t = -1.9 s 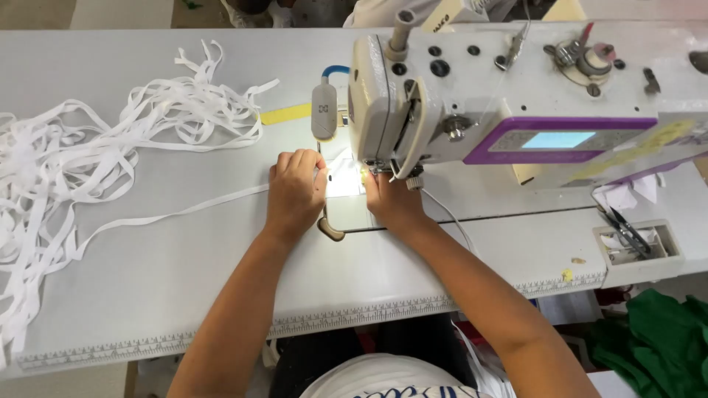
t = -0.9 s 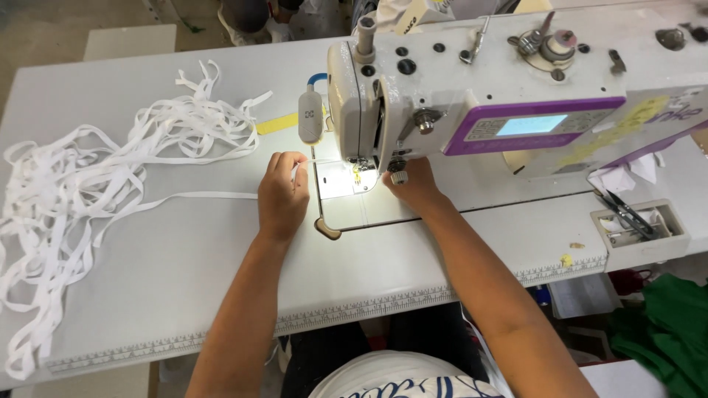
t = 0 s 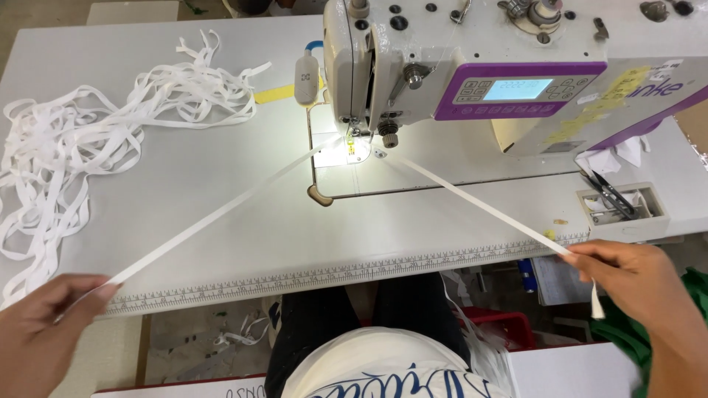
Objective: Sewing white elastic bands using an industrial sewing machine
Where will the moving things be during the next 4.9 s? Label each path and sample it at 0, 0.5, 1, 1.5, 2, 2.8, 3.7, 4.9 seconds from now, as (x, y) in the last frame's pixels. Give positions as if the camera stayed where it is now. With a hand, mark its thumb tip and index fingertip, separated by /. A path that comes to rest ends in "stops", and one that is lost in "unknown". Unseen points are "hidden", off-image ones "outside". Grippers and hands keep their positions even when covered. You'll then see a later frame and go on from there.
white elastic band: (326, 146) (318, 149) (323, 150) (415, 152) (413, 152) (419, 151) (416, 151) (413, 153)
left hand: (108, 287)/(115, 286) (15, 322)/(7, 310) outside (372, 238)/(375, 236) (376, 252)/(385, 253) (372, 256)/(386, 264) (380, 263)/(385, 259) (371, 260)/(377, 263)
right hand: (572, 258)/(566, 263) (629, 237)/(620, 234) (601, 212)/(593, 210) (402, 245)/(398, 226) (408, 246)/(387, 243) (400, 261)/(392, 260) (394, 256)/(391, 256) (388, 256)/(386, 263)

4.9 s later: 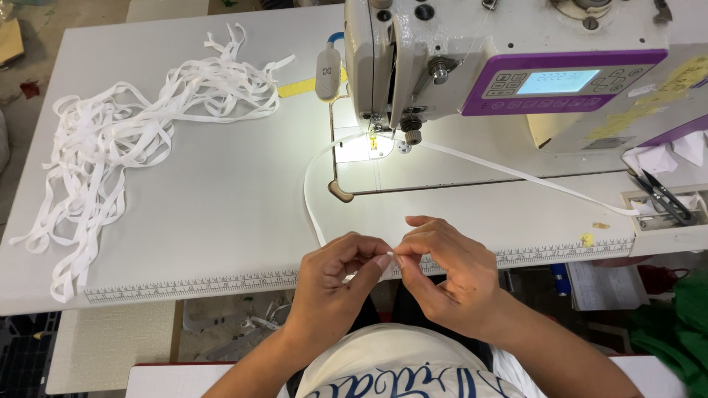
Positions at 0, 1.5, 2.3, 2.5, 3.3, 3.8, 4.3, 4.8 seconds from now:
white elastic band: (431, 147) (436, 150) (431, 145) (432, 144) (436, 142) (463, 143) (506, 153) (517, 167)
left hand: (385, 256)/(391, 260) (363, 263)/(365, 263) (365, 254)/(366, 258) (355, 202)/(357, 205) (362, 152)/(354, 159) (358, 161)/(362, 155) (355, 161)/(355, 163) (354, 164)/(357, 164)
right hand: (401, 254)/(398, 261) (375, 263)/(372, 270) (373, 255)/(379, 266) (397, 231)/(387, 237) (382, 169)/(370, 150) (386, 168)/(378, 162) (389, 168)/(386, 163) (430, 214)/(430, 209)

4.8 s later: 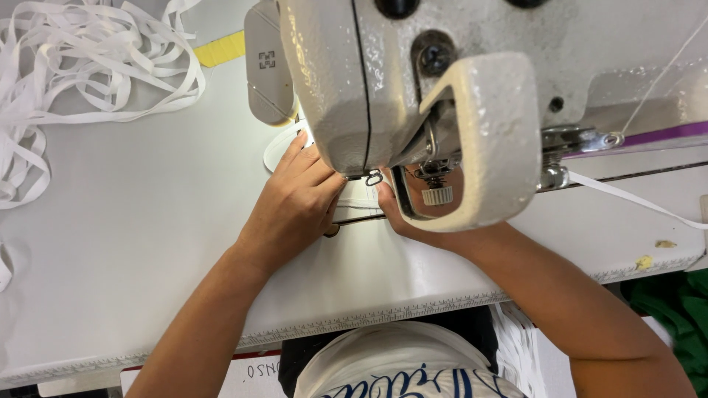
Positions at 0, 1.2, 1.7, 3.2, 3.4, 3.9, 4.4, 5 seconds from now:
white elastic band: (581, 180) (570, 177) (550, 172) (489, 153) (485, 156) (478, 149) (513, 164) (478, 133)
left hand: (341, 177)/(345, 174) (343, 191)/(356, 183) (349, 193)/(360, 168) (353, 191)/(357, 173) (336, 186)/(344, 171) (358, 180)/(352, 181) (362, 171)/(357, 174) (50, 302)/(46, 271)
right hand: (443, 219)/(442, 210) (395, 193)/(409, 187) (387, 191)/(406, 186) (396, 183)/(400, 180) (408, 199)/(387, 177) (398, 205)/(378, 187) (408, 137)/(416, 131) (514, 98)/(510, 95)

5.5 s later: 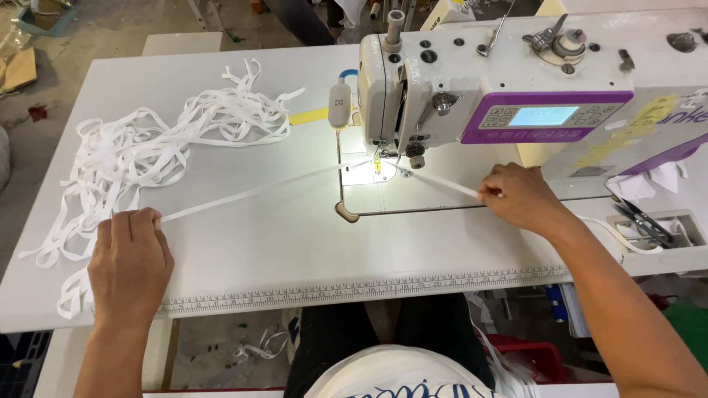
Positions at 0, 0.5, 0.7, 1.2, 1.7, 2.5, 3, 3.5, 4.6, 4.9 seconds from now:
white elastic band: (348, 165) (333, 166) (315, 187) (309, 196) (311, 166) (332, 165) (338, 162) (335, 171) (326, 164) (329, 170)
left hand: (144, 221)/(148, 220) (131, 204)/(134, 193) (61, 206)/(63, 198) (267, 193)/(267, 177) (264, 174)/(264, 172) (192, 240)/(193, 237) unknown
right hand: (484, 192)/(481, 206) (535, 221)/(538, 233) (505, 187)/(512, 201) (476, 193)/(474, 200) (462, 158)/(466, 164) (554, 239)/(549, 234) (615, 257)/(609, 254) (618, 257)/(614, 256) (560, 259)/(555, 254) (668, 245)/(665, 246)

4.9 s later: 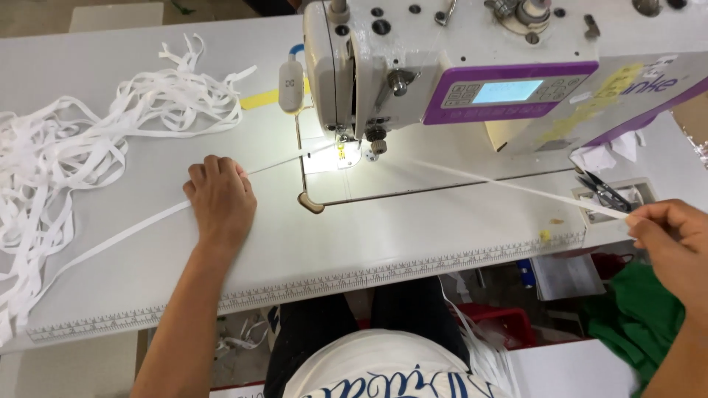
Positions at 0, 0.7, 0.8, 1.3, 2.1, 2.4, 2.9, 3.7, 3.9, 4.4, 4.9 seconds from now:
left hand: (236, 177)/(235, 178) (466, 251)/(470, 250) (452, 248)/(453, 249) (407, 240)/(420, 237) (408, 245)/(416, 249) (406, 246)/(411, 245) (405, 251)/(412, 247) (394, 251)/(399, 259) (387, 248)/(399, 253) (379, 240)/(387, 239) (374, 264)/(373, 269)
right hand: (637, 217)/(634, 219) (483, 249)/(487, 259) (470, 245)/(474, 255) (431, 255)/(425, 240) (431, 259)/(424, 251) (427, 254)/(424, 252) (420, 249)/(422, 256) (411, 263)/(412, 261) (410, 270)/(407, 262) (392, 245)/(383, 242) (387, 266)/(385, 271)

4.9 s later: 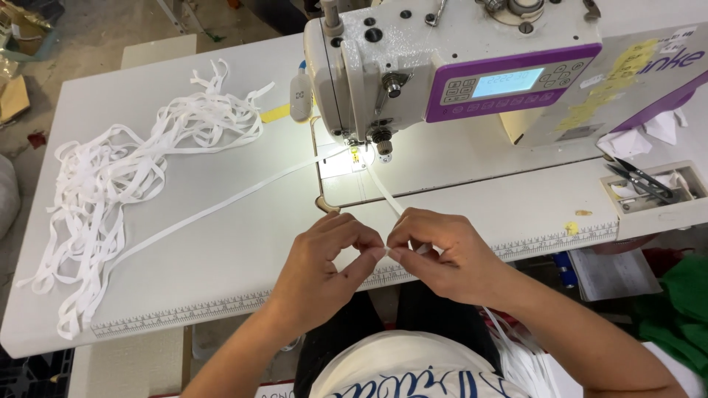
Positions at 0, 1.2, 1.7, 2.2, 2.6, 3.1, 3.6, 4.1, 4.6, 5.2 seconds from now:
white elastic band: (304, 165) (303, 160) (302, 160) (301, 160) (303, 160) (298, 160) (280, 163) (290, 149) (291, 150) (295, 153)
left hand: (379, 248)/(378, 253) (372, 240)/(375, 245) (375, 243)/(376, 246) (370, 243)/(373, 247) (373, 242)/(376, 244) (349, 208)/(351, 208) (347, 166)/(343, 171) (333, 153)/(338, 151) (330, 169)/(341, 158) (332, 174)/(342, 161)
right hand: (391, 251)/(390, 256) (386, 244)/(385, 240) (388, 245)/(388, 243) (389, 245)/(391, 238) (381, 241)/(388, 248) (412, 206)/(405, 211) (378, 178)/(369, 169) (369, 177)/(351, 163) (365, 171)/(354, 166) (366, 177)/(375, 182)

